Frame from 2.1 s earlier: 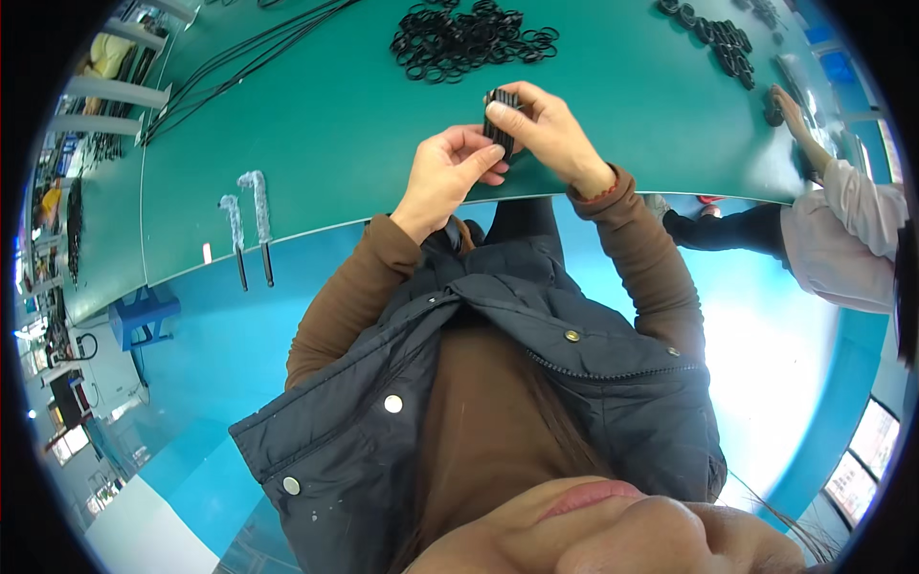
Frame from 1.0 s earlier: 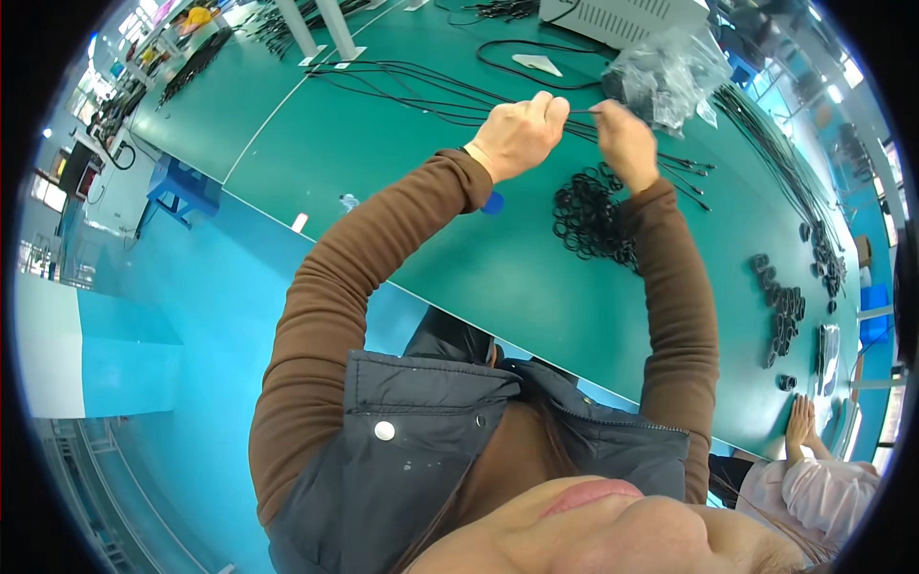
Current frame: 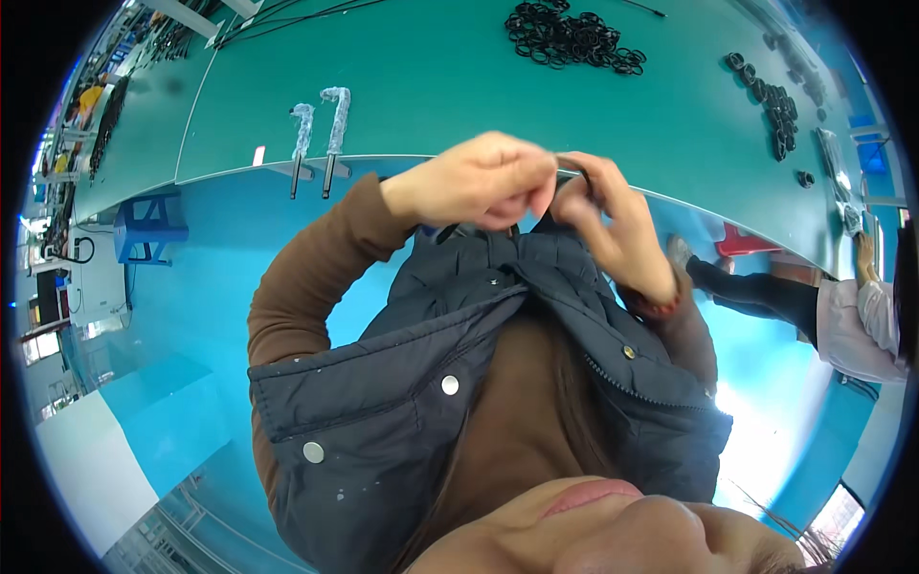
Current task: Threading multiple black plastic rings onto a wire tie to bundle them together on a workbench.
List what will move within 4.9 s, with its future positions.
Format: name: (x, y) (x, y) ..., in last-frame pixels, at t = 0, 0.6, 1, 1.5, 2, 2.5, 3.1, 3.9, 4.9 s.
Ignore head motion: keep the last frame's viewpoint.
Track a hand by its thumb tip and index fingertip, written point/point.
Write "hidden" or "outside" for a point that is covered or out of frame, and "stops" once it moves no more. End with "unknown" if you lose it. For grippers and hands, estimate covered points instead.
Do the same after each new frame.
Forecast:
black cable: (566, 164) (496, 164) (547, 156) (507, 152) (498, 153) (540, 154) (542, 169) (541, 155) (545, 141)
left hand: (553, 164)/(534, 218) (506, 99)/(525, 90) (561, 170)/(589, 189) (510, 96)/(526, 87) (501, 97)/(570, 125) (554, 154)/(588, 178) (557, 161)/(588, 179) (552, 151)/(574, 149) (553, 145)/(573, 162)
right hand: (563, 206)/(560, 159) (533, 228)/(543, 218) (570, 133)/(564, 137) (570, 220)/(578, 212) (552, 177)/(548, 184) (573, 146)/(565, 152) (575, 158)/(568, 167) (586, 150)/(585, 146) (575, 137)/(541, 124)

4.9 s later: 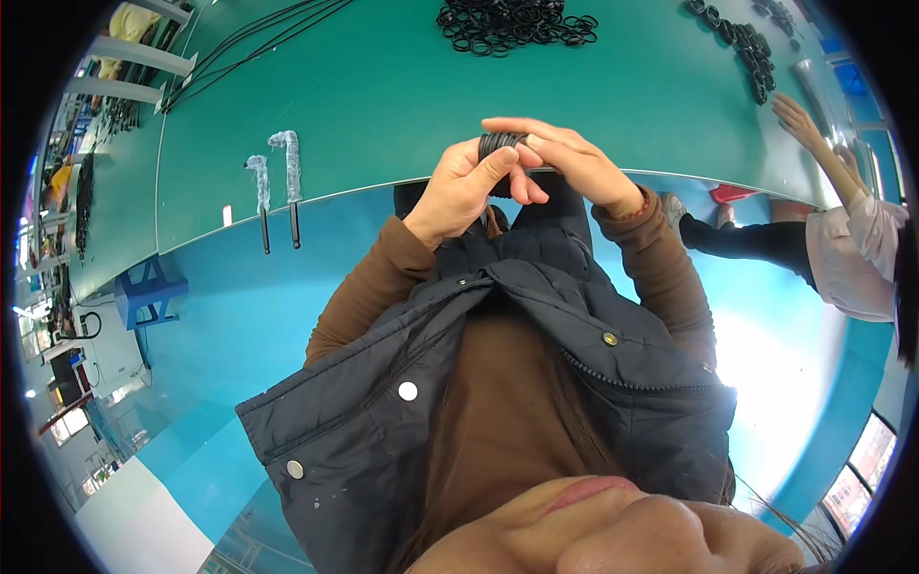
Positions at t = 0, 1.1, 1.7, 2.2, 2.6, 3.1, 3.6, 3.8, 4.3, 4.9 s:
black cable: (500, 145) (527, 143) (514, 129) (487, 50) (498, 23) (501, 35) (522, 92) (544, 104) (493, 70) (529, 93)
black elastic ring: hidden hidden hidden (593, 18) (535, 48) (531, 73) (557, 88) (536, 109) (522, 101) (526, 99)
left hand: (507, 149)/(535, 161) (527, 185)/(539, 140) (523, 148)/(528, 155) (504, 70)/(508, 81) (518, 41)/(516, 50) (518, 59)/(512, 62) (523, 118)/(521, 121) (537, 136)/(536, 133) (505, 94)/(518, 110) (510, 99)/(529, 101)
right hand: (531, 134)/(493, 124) (503, 159)/(496, 136) (537, 120)/(503, 80) (595, 17)/(602, 19) (542, 47)/(550, 39) (564, 61)/(557, 69) (573, 111)/(545, 59) (551, 123)/(534, 82) (580, 99)/(548, 94) (525, 74)/(511, 70)

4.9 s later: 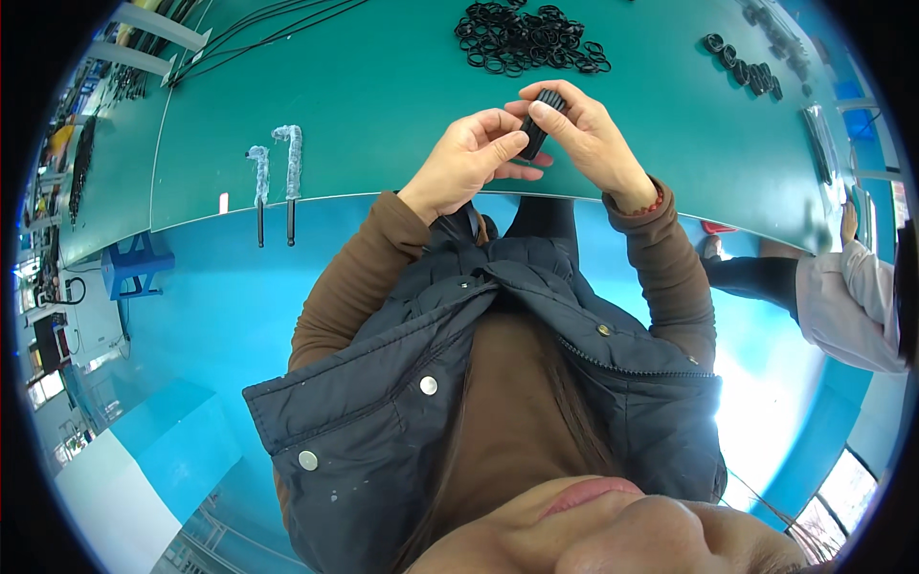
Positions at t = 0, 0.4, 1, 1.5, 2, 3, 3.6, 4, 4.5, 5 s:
black cable: (540, 123) (540, 129) (597, 97) (758, 83) (759, 109) (759, 109) hidden hidden hidden hidden
black cable: hidden hidden hidden outside (371, 0) outside (518, 187) (485, 137) (500, 162) (503, 188)
left hand: (519, 126)/(538, 129) (520, 133)/(538, 136) (538, 142)/(538, 120) (379, 3)/(372, 1) (361, 1)/(356, 3) (264, 27)/(260, 29) (490, 211)/(492, 244) (458, 176)/(500, 212) (500, 172)/(543, 192) (508, 160)/(557, 184)
right hand: (539, 103)/(525, 94) (539, 111)/(524, 100) (588, 93)/(591, 77) (741, 84)/(754, 71) (608, 8)/outside unknown

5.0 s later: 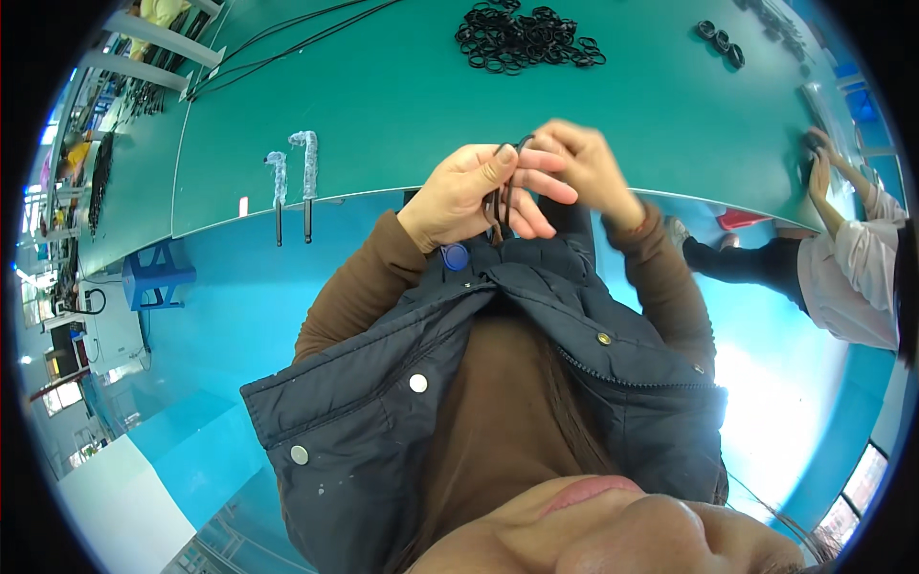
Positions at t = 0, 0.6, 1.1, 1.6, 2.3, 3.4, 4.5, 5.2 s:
black cable: (504, 175) (477, 151) (456, 135) (447, 126) (464, 139) (515, 152) (524, 162) (526, 176)
left hand: (503, 144)/(553, 165) (481, 137)/(497, 120) (469, 130)/(485, 112) (456, 115)/(487, 90) (465, 122)/(493, 100) (526, 177)/(539, 181) (523, 200)/(531, 206) (534, 200)/(542, 202)
right hand: (535, 148)/(530, 155) (537, 192)/(562, 194) (541, 190)/(560, 188) (536, 242)/(534, 232) (541, 220)/(536, 214) (507, 148)/(474, 129) (504, 170)/(483, 134) (527, 167)/(498, 135)

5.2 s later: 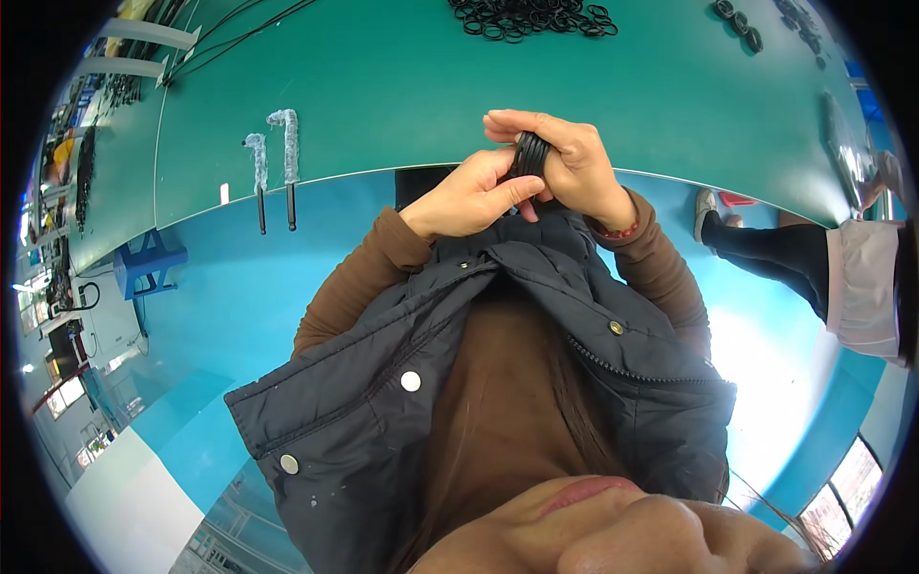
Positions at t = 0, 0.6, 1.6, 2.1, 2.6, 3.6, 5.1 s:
black cable: (530, 156) (542, 125) (541, 26) outside (545, 7) (516, 68) (540, 93)
black elastic ring: hidden hidden (605, 29) (605, 25) (561, 46) (534, 85) (543, 85)
left hand: (538, 184)/(547, 185) (544, 172)/(547, 183) (547, 62)/(550, 75) (558, 33)/(566, 43) (550, 34)/(549, 42) (535, 106)/(536, 124) (526, 106)/(543, 107)
right hand: (531, 146)/(500, 111) (521, 136)/(497, 92) (610, 26)/(610, 21) (614, 26)/(612, 22) (577, 47)/(567, 50) (546, 104)/(524, 65) (549, 67)/(533, 61)

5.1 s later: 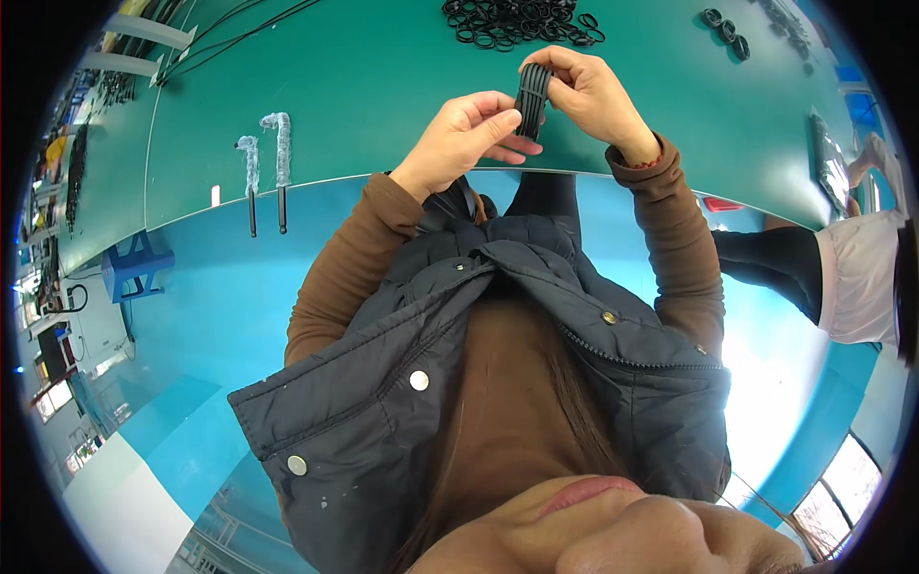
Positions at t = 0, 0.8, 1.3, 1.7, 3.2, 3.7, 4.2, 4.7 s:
black cable: (531, 102) (531, 90) (564, 85) (734, 82) (762, 86) stops
black cable: hidden hidden hidden hidden outside outside (562, 226) (544, 118)
black elastic ring: (533, 93) (527, 89) (552, 82) hidden hidden hidden hidden hidden
left hand: (516, 114)/(533, 115) (527, 124)/(534, 108) (544, 119)/(549, 99) (476, 74)/(479, 61) outside (201, 2)/outside (394, 254)/(383, 260) (498, 193)/(499, 222)
right hand: (539, 76)/(524, 70) (541, 86)/(526, 70) (550, 90)/(540, 77) (721, 77)/(738, 76) outside unknown

